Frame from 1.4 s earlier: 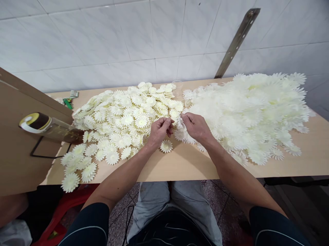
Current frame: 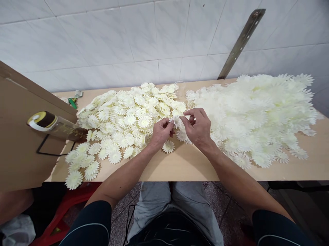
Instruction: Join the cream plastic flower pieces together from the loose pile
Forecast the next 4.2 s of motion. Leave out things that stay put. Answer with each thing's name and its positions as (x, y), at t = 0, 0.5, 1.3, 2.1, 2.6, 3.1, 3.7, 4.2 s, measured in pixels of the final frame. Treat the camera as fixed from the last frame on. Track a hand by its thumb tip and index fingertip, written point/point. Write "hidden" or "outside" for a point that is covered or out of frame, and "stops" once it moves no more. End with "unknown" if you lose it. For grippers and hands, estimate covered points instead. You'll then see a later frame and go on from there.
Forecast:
right hand: (179, 116)/(181, 116) (178, 118)/(179, 123) (213, 105)/(210, 101) (180, 119)/(191, 126) (182, 112)/(193, 125) (179, 112)/(190, 127) (179, 117)/(181, 117) (176, 119)/(177, 120)

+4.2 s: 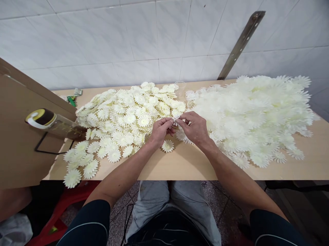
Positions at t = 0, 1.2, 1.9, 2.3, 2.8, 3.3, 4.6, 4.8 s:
white plastic petal stack: (175, 120) (176, 118) (179, 119) (179, 124) (187, 118) (181, 120) (177, 121) (176, 122)
right hand: (176, 119)/(176, 120) (192, 108)/(192, 113) (197, 107)/(198, 110) (180, 118)/(189, 126) (186, 111)/(196, 123) (182, 111)/(195, 124) (178, 116)/(179, 121) (177, 118)/(178, 121)

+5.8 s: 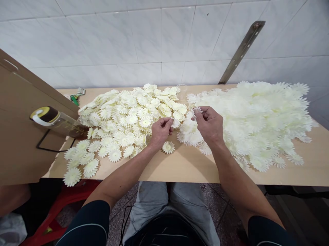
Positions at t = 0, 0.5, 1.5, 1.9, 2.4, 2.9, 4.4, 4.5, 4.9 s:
white plastic petal stack: (175, 123) (176, 123) (176, 124) (176, 123) (178, 123) (179, 123) (227, 99) (238, 94) hidden
white plastic petal piece: (196, 112) (190, 116) hidden hidden hidden hidden hidden hidden hidden
left hand: (176, 118)/(173, 120) (177, 120)/(171, 121) (177, 118)/(173, 121) (175, 118)/(170, 118) (175, 118)/(170, 118) (176, 119)/(172, 119) (179, 122)/(179, 122) (180, 123)/(180, 123) (167, 113)/(167, 116)
right hand: (194, 108)/(195, 112) (187, 116)/(190, 120) (179, 123)/(179, 128) (182, 121)/(183, 120) (182, 121)/(187, 122) (182, 123)/(186, 122) (223, 99)/(224, 98) (234, 94)/(235, 93) (215, 95)/(213, 93)

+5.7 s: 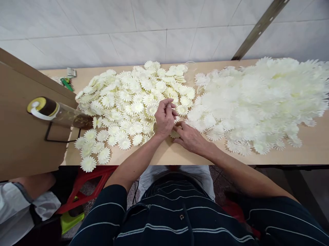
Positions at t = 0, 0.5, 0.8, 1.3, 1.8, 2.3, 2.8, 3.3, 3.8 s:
cream plastic flower piece: (175, 133) (176, 126) (183, 110) (181, 108) (183, 106) (196, 99) (186, 109) stops
left hand: (171, 99)/(173, 101) (173, 101)/(174, 102) (178, 102)/(176, 102) (181, 102)/(177, 106) (185, 104)/(181, 109) (190, 115)/(186, 113) (188, 110)/(183, 112) (185, 107)/(182, 111) (185, 107)/(179, 113)
right hand: (174, 139)/(171, 129) (176, 133)/(173, 130) (184, 116)/(182, 112) (178, 110)/(177, 101) (180, 105)/(177, 105) (201, 86)/(196, 96) (185, 99)/(186, 108) (181, 113)/(179, 103) (181, 116)/(181, 106)

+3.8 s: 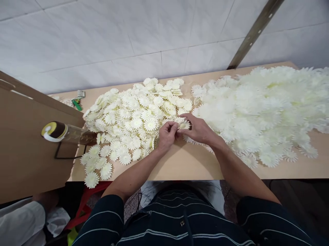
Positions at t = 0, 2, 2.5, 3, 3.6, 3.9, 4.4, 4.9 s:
cream plastic flower piece: (182, 124) (182, 131) (183, 132) (183, 131) (179, 128) (179, 127) (180, 126) (181, 129)

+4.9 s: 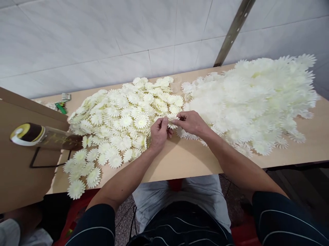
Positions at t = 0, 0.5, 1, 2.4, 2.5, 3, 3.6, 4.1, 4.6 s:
cream plastic flower piece: (172, 124) (172, 122) (174, 123) (171, 121) (171, 121) (169, 127) (169, 127) (167, 131) (168, 132)
right hand: (168, 119)/(181, 124) (168, 120)/(182, 126) (167, 120)/(181, 125) (175, 114)/(184, 119) (175, 115)/(184, 119) (171, 120)/(180, 120) (172, 116)/(184, 124) (172, 115)/(186, 122) (168, 119)/(191, 122)

